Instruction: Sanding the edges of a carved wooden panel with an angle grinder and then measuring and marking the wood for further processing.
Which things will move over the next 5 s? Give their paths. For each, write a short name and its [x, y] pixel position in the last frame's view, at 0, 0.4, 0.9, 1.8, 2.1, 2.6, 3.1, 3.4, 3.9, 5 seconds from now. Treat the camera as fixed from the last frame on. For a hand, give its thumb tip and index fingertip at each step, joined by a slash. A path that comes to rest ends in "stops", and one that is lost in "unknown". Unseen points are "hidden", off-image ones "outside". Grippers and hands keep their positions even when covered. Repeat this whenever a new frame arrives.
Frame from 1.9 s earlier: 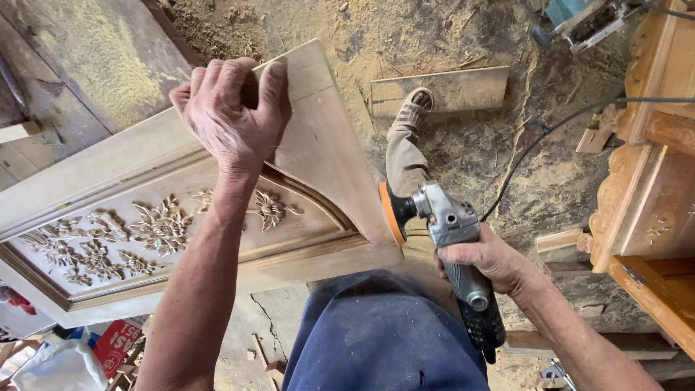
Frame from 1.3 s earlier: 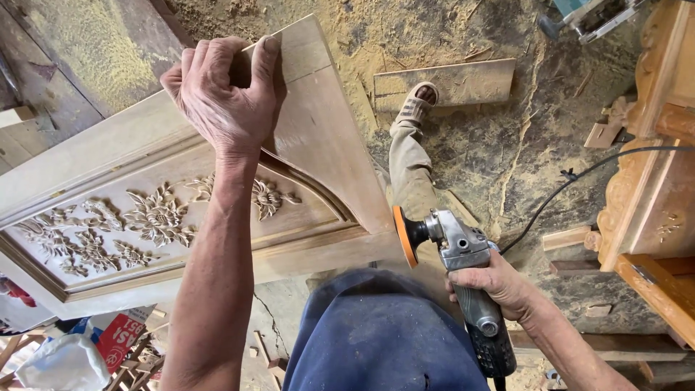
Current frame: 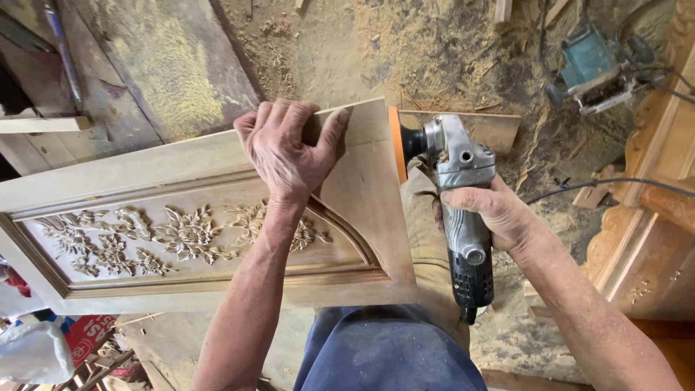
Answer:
carved wooden door panel: [208, 226] [210, 225] [213, 222] [211, 222] [211, 225] [212, 226] [208, 219] [209, 222] [208, 225] [183, 224]
angle grinder with orange sanding disc: [463, 201] [462, 185] [468, 264] [466, 296] [465, 204] [473, 246] [478, 337] [467, 339] [470, 269] [576, 279]
left hand: [349, 113]/[321, 116] [350, 113]/[321, 115] [346, 109]/[319, 123] [348, 115]/[318, 128] [348, 117]/[321, 120] [349, 115]/[323, 119] [347, 115]/[316, 129] [345, 117]/[314, 134] [338, 116]/[316, 123] [450, 255]/[439, 207]
right hand: [439, 200]/[441, 189] [431, 192]/[438, 171] [453, 264]/[447, 250] [451, 294]/[443, 278] [444, 194]/[433, 182] [458, 240]/[440, 235] [460, 343]/[460, 327] [449, 346]/[451, 325] [441, 274]/[451, 263] [572, 266]/[558, 257]

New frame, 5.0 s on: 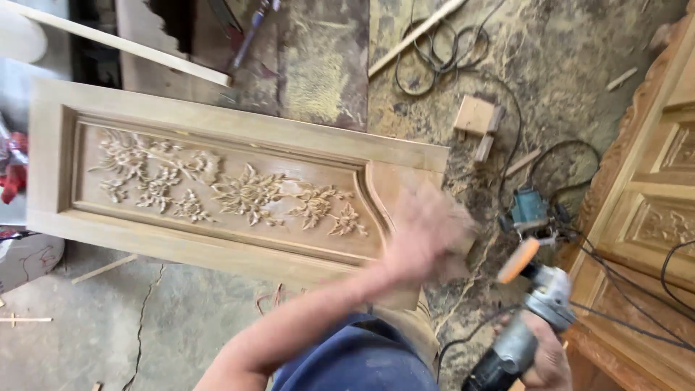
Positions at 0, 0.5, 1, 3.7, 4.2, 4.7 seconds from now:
angle grinder with orange sanding disc: [527, 326] [599, 380] [599, 323] hidden hidden hidden
left hand: [463, 258]/[468, 219] outside [558, 390]/[553, 353] [464, 191]/[450, 168] [407, 209]/[393, 172] [283, 56]/[277, 41]
right hand: [526, 313]/[515, 309] [605, 389]/[580, 363] [614, 345]/[585, 310] unknown

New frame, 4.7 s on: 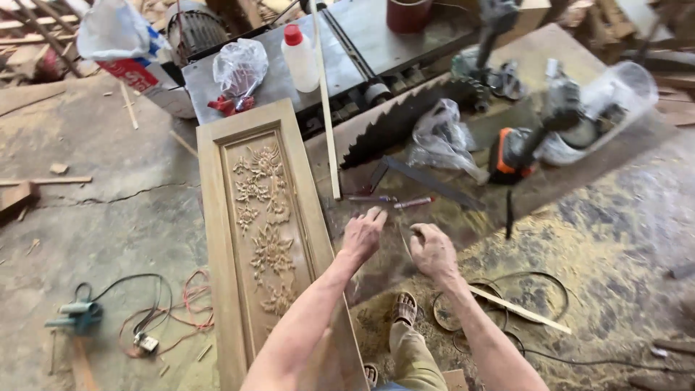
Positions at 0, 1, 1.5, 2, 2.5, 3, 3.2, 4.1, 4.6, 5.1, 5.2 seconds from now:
metal try square: [418, 177] [411, 162] [301, 309] [311, 254] [274, 292] [234, 362] [268, 376] [317, 370] [304, 381] stops
blue and white pen: [371, 199] [294, 303] [325, 311] [335, 288] [313, 275] [256, 307] [266, 320] [338, 318] [349, 252] [353, 313] [353, 317]
left hand: [376, 223]/[383, 215] [303, 316]/[307, 312] [327, 332]/[318, 329] [340, 307]/[333, 297] [325, 302]/[316, 296] outside outside [394, 379]/[377, 369] [378, 377]/[361, 373] [380, 372]/[361, 366] [383, 371]/[362, 366]
right hand: [415, 236]/[413, 225] [446, 188]/[440, 178] [347, 340]/[339, 330] [353, 278]/[340, 277] [321, 296]/[312, 300] [286, 316]/[292, 314] [295, 322]/[303, 311] [349, 321]/[349, 324] [337, 249]/[344, 255] [357, 316]/[352, 321] [356, 324]/[352, 326]

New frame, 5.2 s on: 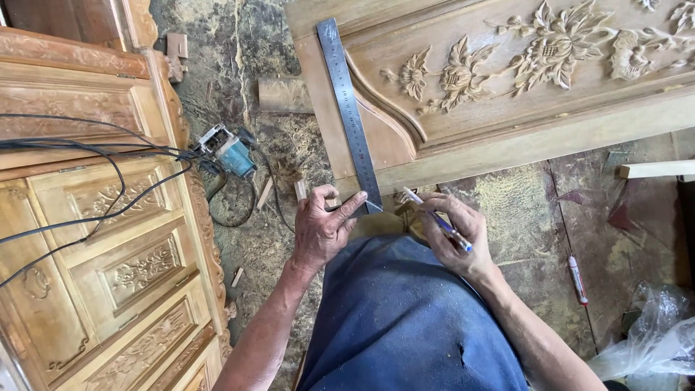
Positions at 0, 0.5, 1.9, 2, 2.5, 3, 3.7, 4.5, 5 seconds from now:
metal try square: [350, 122] [352, 120] [354, 121] [355, 121] [402, 106] [397, 107] [398, 105] [398, 106] [386, 110]
blue and white pen: [438, 219] [420, 216] [422, 234] [451, 228] [458, 217] [447, 218] [448, 217] [454, 221] [502, 192]
left hand: [355, 216]/[362, 196] [359, 218]/[364, 195] [360, 215]/[367, 194] [363, 209]/[373, 193] [402, 203]/[413, 183] [401, 202]/[412, 184] [399, 201]/[413, 183] [399, 204]/[412, 184] [384, 207]/[394, 193]
right hand: [423, 214]/[419, 207] [407, 213]/[399, 196] [406, 227]/[397, 214] [432, 219]/[422, 204] [442, 219]/[434, 199] [435, 223]/[428, 208] [434, 221]/[428, 207] [434, 217]/[426, 202] [478, 193]/[473, 174]

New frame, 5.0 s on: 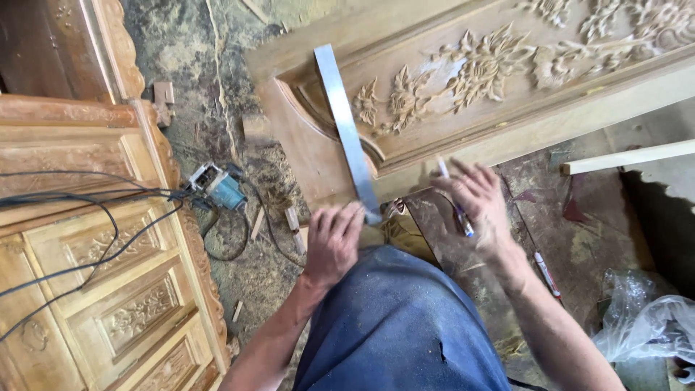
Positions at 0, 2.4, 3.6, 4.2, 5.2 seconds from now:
carved wooden door panel: [505, 71] [319, 104] [480, 171] stops
metal try square: [347, 136] hidden [449, 251] [463, 257] [460, 257]
blue and white pen: [456, 199] [441, 282] [395, 333] [388, 305] [375, 309]
left hand: [356, 223]/[364, 209] outside [373, 239]/[386, 255] [373, 255]/[407, 267] [370, 247]/[403, 271]
right hand: [436, 203]/[429, 185] [436, 252]/[439, 272] [400, 303]/[403, 326] [387, 271]/[396, 301] [386, 292]/[395, 296]

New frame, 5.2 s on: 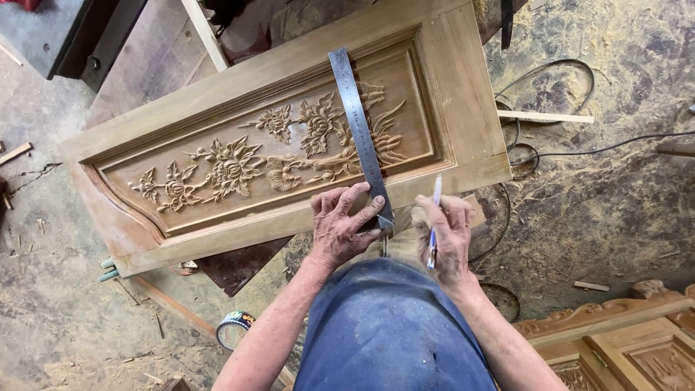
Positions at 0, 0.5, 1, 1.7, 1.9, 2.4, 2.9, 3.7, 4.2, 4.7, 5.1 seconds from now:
metal try square: [362, 139] [362, 136] [379, 131] [404, 124] [404, 122] [402, 123] [336, 304] [412, 203] stops
blue and white pen: [434, 223] [414, 235] [462, 228] [463, 228] [463, 227] [466, 234] [564, 262] [475, 260] [454, 238] stops
left hand: [379, 231]/[385, 201] [379, 230]/[385, 201] [396, 221]/[401, 196] [420, 216]/[425, 189] [420, 217]/[425, 190] [419, 215]/[426, 189] [354, 291]/[357, 276] [410, 205]/[407, 207] stops
right hand: [411, 215]/[416, 201] [395, 222]/[389, 211] [443, 216]/[436, 206] [443, 214]/[439, 201] [442, 214]/[438, 201] [443, 209]/[437, 201] [553, 237]/[549, 224] [462, 236]/[461, 221] [445, 220]/[444, 205] stops

